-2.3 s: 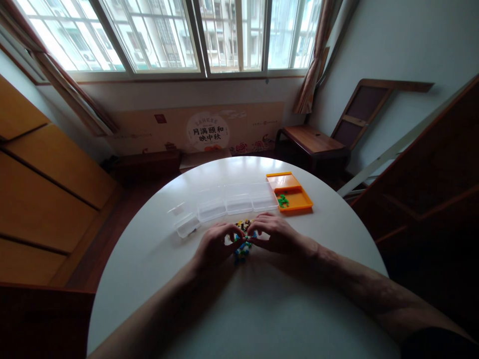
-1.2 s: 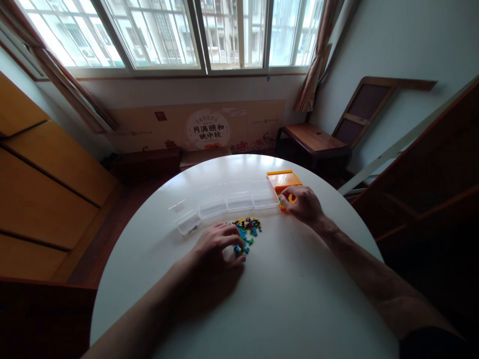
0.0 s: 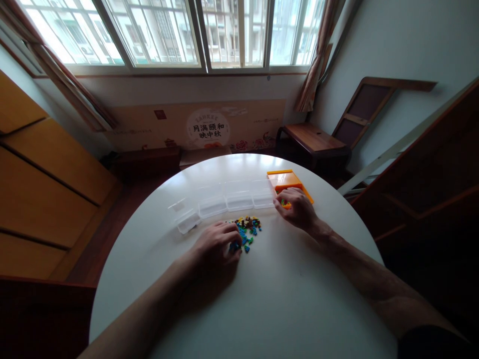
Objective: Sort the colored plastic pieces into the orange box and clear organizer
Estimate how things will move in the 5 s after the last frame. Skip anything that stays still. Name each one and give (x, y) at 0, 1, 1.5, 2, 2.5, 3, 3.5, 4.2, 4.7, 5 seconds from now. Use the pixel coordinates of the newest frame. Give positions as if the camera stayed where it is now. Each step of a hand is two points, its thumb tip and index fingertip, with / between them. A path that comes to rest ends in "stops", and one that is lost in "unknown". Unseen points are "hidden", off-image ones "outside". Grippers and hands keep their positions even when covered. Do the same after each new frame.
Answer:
small green plastic piece: hidden hidden (241, 230) (246, 232) (248, 230) (285, 197) hidden hidden hidden hidden
small green plastic piece: (251, 240) (251, 240) (251, 240) (251, 240) (251, 240) (251, 240) (251, 240) (251, 239) (251, 238) (273, 203)
left hand: (239, 249)/(240, 248) (239, 239)/(240, 241) (241, 233)/(240, 233) (245, 235)/(244, 234) (244, 233)/(246, 234) (238, 237)/(239, 239) (244, 247)/(244, 246) (246, 248)/(247, 245) (243, 246)/(245, 246) (242, 242)/(243, 242)
right hand: (276, 201)/(278, 207) (267, 209)/(271, 215) (259, 225)/(259, 229) (249, 239)/(248, 236) (250, 234)/(250, 232) (285, 197)/(286, 197) (258, 241)/(254, 240) (254, 243)/(251, 242) (254, 242)/(254, 242) (276, 204)/(275, 205)

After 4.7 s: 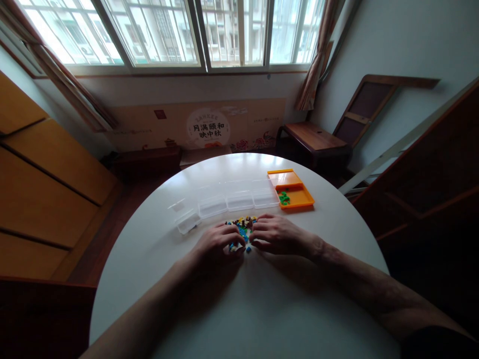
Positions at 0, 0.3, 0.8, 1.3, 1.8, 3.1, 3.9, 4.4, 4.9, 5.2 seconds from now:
small green plastic piece: (250, 239) (272, 204) hidden hidden hidden hidden hidden hidden hidden hidden
small green plastic piece: hidden hidden (243, 235) (248, 234) (275, 202) hidden hidden hidden hidden hidden
small green plastic piece: hidden (251, 241) (251, 241) (251, 241) (251, 241) (252, 239) (282, 198) hidden hidden hidden
small green plastic piece: hidden hidden hidden hidden hidden hidden hidden (245, 235) (259, 217) (280, 201)
left hand: (242, 248)/(243, 247) (241, 244)/(242, 243) (242, 237)/(242, 237) (248, 239)/(247, 240) (234, 232)/(237, 233) (235, 242)/(237, 242) (233, 242)/(234, 244) (246, 238)/(244, 240) (241, 234)/(242, 237) (236, 241)/(238, 241)
right hand: (253, 243)/(253, 244) (275, 204)/(275, 206) (266, 215)/(268, 216) (250, 241)/(251, 239) (277, 203)/(275, 203) (256, 240)/(252, 241) (285, 199)/(284, 200) (251, 242)/(252, 235) (261, 221)/(258, 221) (283, 202)/(281, 202)

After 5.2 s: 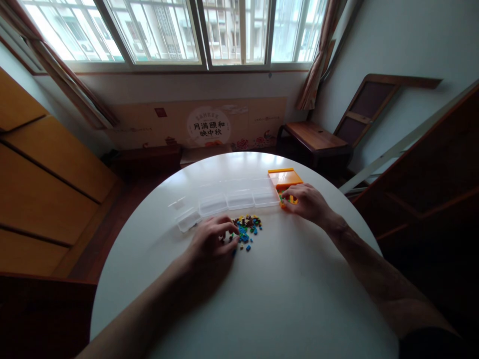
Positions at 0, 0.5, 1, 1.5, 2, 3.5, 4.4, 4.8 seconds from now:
small green plastic piece: hidden hidden hidden (249, 234) (276, 200) hidden hidden hidden
small green plastic piece: hidden hidden hidden hidden hidden hidden (255, 231) (261, 224)
left hand: (237, 237)/(239, 238) (237, 240)/(241, 238) (241, 237)/(242, 237) (250, 237)/(249, 239) (231, 230)/(231, 233) (237, 236)/(235, 236) (254, 234)/(250, 235) (248, 231)/(249, 232)
right hand: (284, 199)/(283, 200) (279, 199)/(279, 201) (272, 207)/(272, 211) (252, 241)/(248, 237) (278, 199)/(278, 203) (267, 215)/(269, 221) (255, 237)/(256, 233) (263, 225)/(264, 227)

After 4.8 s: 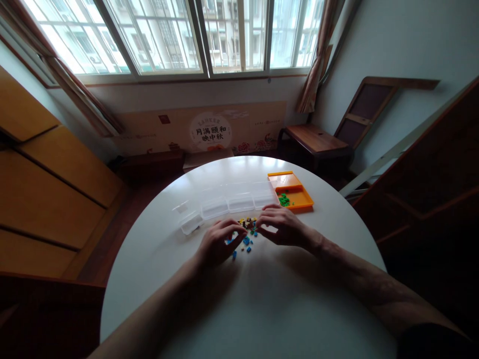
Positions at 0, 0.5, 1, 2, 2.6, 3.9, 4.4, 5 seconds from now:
small green plastic piece: (257, 227) (290, 195) hidden hidden hidden hidden hidden hidden
small green plastic piece: hidden hidden hidden hidden hidden (247, 240) (271, 209) (278, 202)
left hand: (244, 234)/(245, 235) (234, 233)/(237, 233) (234, 236)/(237, 236) (234, 239)/(236, 238) (243, 242)/(244, 242) (245, 240)/(243, 239) (232, 234)/(233, 234) (232, 235)/(235, 237)
right hand: (259, 229)/(259, 231) (289, 197)/(293, 198) (264, 220)/(262, 220) (263, 217)/(264, 219) (285, 203)/(285, 201) (249, 242)/(251, 240) (272, 209)/(274, 212) (279, 203)/(281, 206)

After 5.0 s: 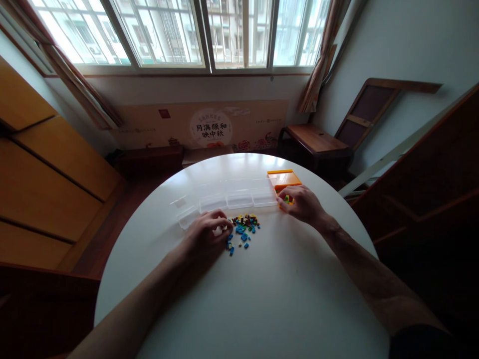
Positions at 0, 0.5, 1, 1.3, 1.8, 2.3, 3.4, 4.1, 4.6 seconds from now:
left hand: (231, 229)/(233, 230) (232, 226)/(232, 228) (236, 231)/(237, 231) (238, 232)/(238, 232) (245, 236)/(241, 234) (236, 229)/(232, 231) (232, 226)/(230, 229) stops
right hand: (279, 199)/(281, 202) (261, 214)/(263, 217) (250, 231)/(248, 231) (249, 236)/(247, 233) (246, 238)/(247, 234) (267, 210)/(267, 213) (246, 233)/(250, 228) (270, 201)/(271, 202) (267, 209)/(269, 211)

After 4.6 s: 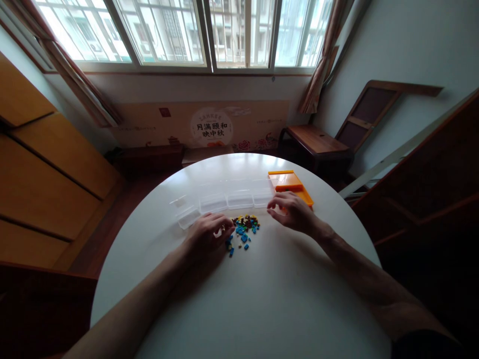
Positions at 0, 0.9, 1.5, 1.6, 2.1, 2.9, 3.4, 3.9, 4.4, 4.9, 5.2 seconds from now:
small green plastic piece: hidden (252, 229) (284, 196) hidden hidden hidden hidden hidden hidden hidden hidden
small green plastic piece: hidden hidden hidden hidden hidden (246, 234) (253, 220) (286, 194) hidden hidden hidden
left hand: (233, 227)/(231, 231) (236, 248)/(238, 242) (235, 247)/(236, 242) (236, 247)/(235, 242) (237, 246)/(238, 239) (237, 246)/(237, 241) (236, 246)/(236, 242) (234, 241)/(234, 237) stops
right hand: (269, 210)/(270, 212) (254, 230)/(252, 231) (285, 196)/(286, 198) (282, 198)/(282, 200) (251, 239)/(244, 235) (249, 237)/(246, 237) (256, 222)/(254, 225) (289, 196)/(287, 195) (261, 223)/(257, 223) (260, 225)/(256, 227) (258, 227)/(254, 228)

